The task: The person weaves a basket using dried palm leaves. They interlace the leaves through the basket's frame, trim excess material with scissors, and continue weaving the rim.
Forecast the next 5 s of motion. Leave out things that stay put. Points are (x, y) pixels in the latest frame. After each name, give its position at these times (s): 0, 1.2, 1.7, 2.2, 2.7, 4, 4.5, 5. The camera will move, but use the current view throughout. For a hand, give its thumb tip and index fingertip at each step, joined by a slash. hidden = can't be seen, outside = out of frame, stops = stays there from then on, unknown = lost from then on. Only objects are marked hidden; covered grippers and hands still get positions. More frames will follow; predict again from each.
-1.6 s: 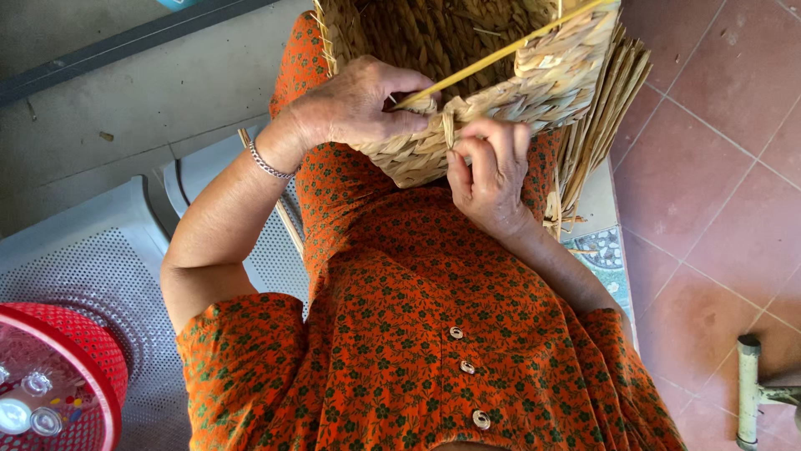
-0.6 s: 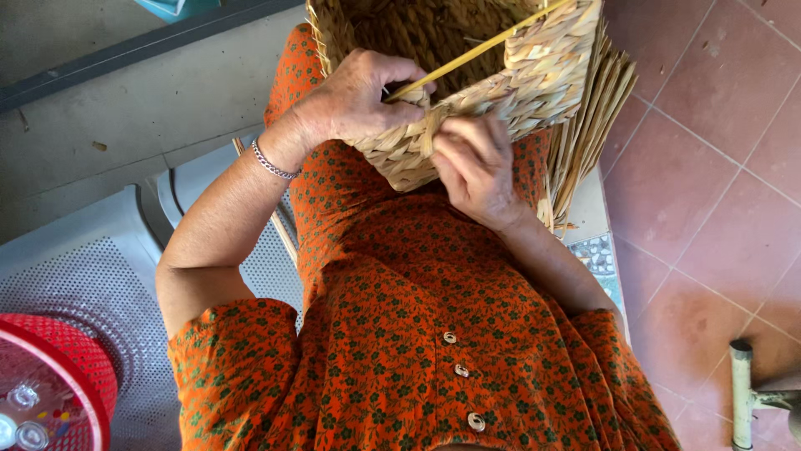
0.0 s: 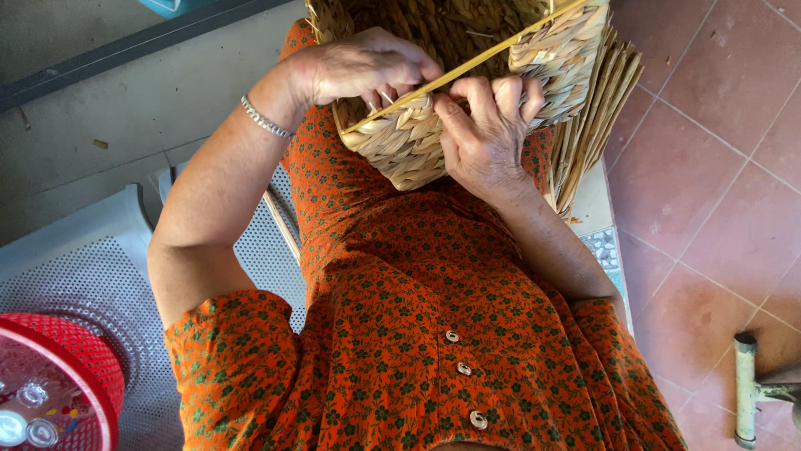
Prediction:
woven rectangular basket: (456, 73) (461, 70) (466, 71) (462, 69) (468, 66) (470, 63) (470, 68) (467, 60)
left hand: (416, 77)/(439, 80) (421, 101)/(432, 91) (401, 97)/(421, 102) (426, 109)/(435, 93) (437, 100)/(447, 71) (409, 122)/(424, 41) (392, 127)/(398, 107) (412, 123)/(410, 105)
right hand: (455, 116)/(440, 95) (446, 128)/(436, 116) (428, 122)/(447, 118) (423, 123)/(446, 117) (441, 128)/(450, 129) (532, 103)/(589, 74) (442, 135)/(416, 118) (439, 131)/(426, 117)

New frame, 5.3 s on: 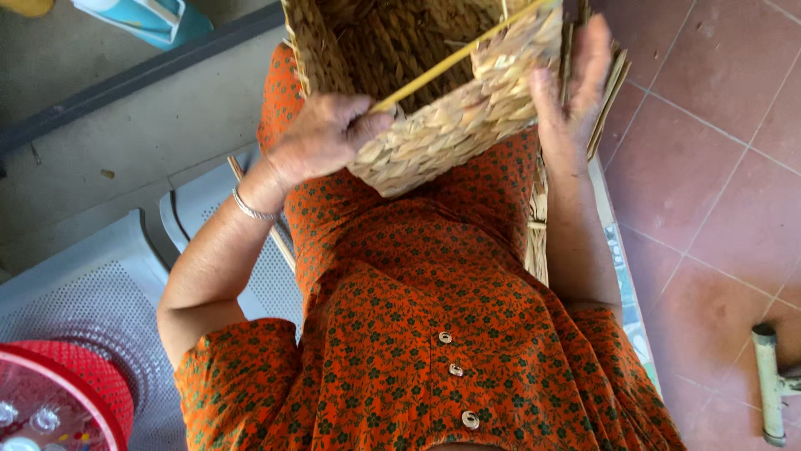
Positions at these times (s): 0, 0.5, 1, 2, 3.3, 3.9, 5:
woven rectangular basket: (423, 78) (407, 96) (396, 108) (398, 117) (454, 97) stops
long dried palm leaf strip: (278, 241) (278, 241) (278, 241) hidden outside outside (569, 23)
left hand: (390, 127)/(370, 135) (395, 178)/(394, 131) (237, 154)/(234, 147) unknown
right hand: (528, 77)/(589, 21) (515, 113)/(554, 66) (525, 98)/(561, 60) (565, 72)/(583, 47) (734, 66)/(710, 66) outside (559, 29)/(578, 3)

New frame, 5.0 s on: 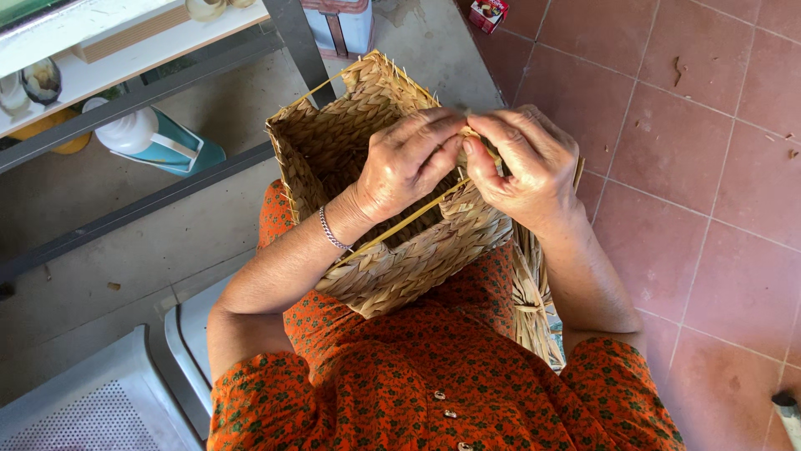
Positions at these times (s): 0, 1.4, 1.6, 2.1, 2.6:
long dried palm leaf strip: (471, 130) (484, 105) (472, 108) (448, 111) (500, 162)
left hand: (459, 140)/(458, 117) (435, 122)/(433, 89) (445, 121)/(450, 115) (432, 124)/(426, 103) (445, 133)/(433, 106)
right hand: (470, 133)/(475, 118) (516, 99)/(503, 99) (503, 98)/(493, 99) (508, 73)/(474, 81) (506, 101)/(480, 82)

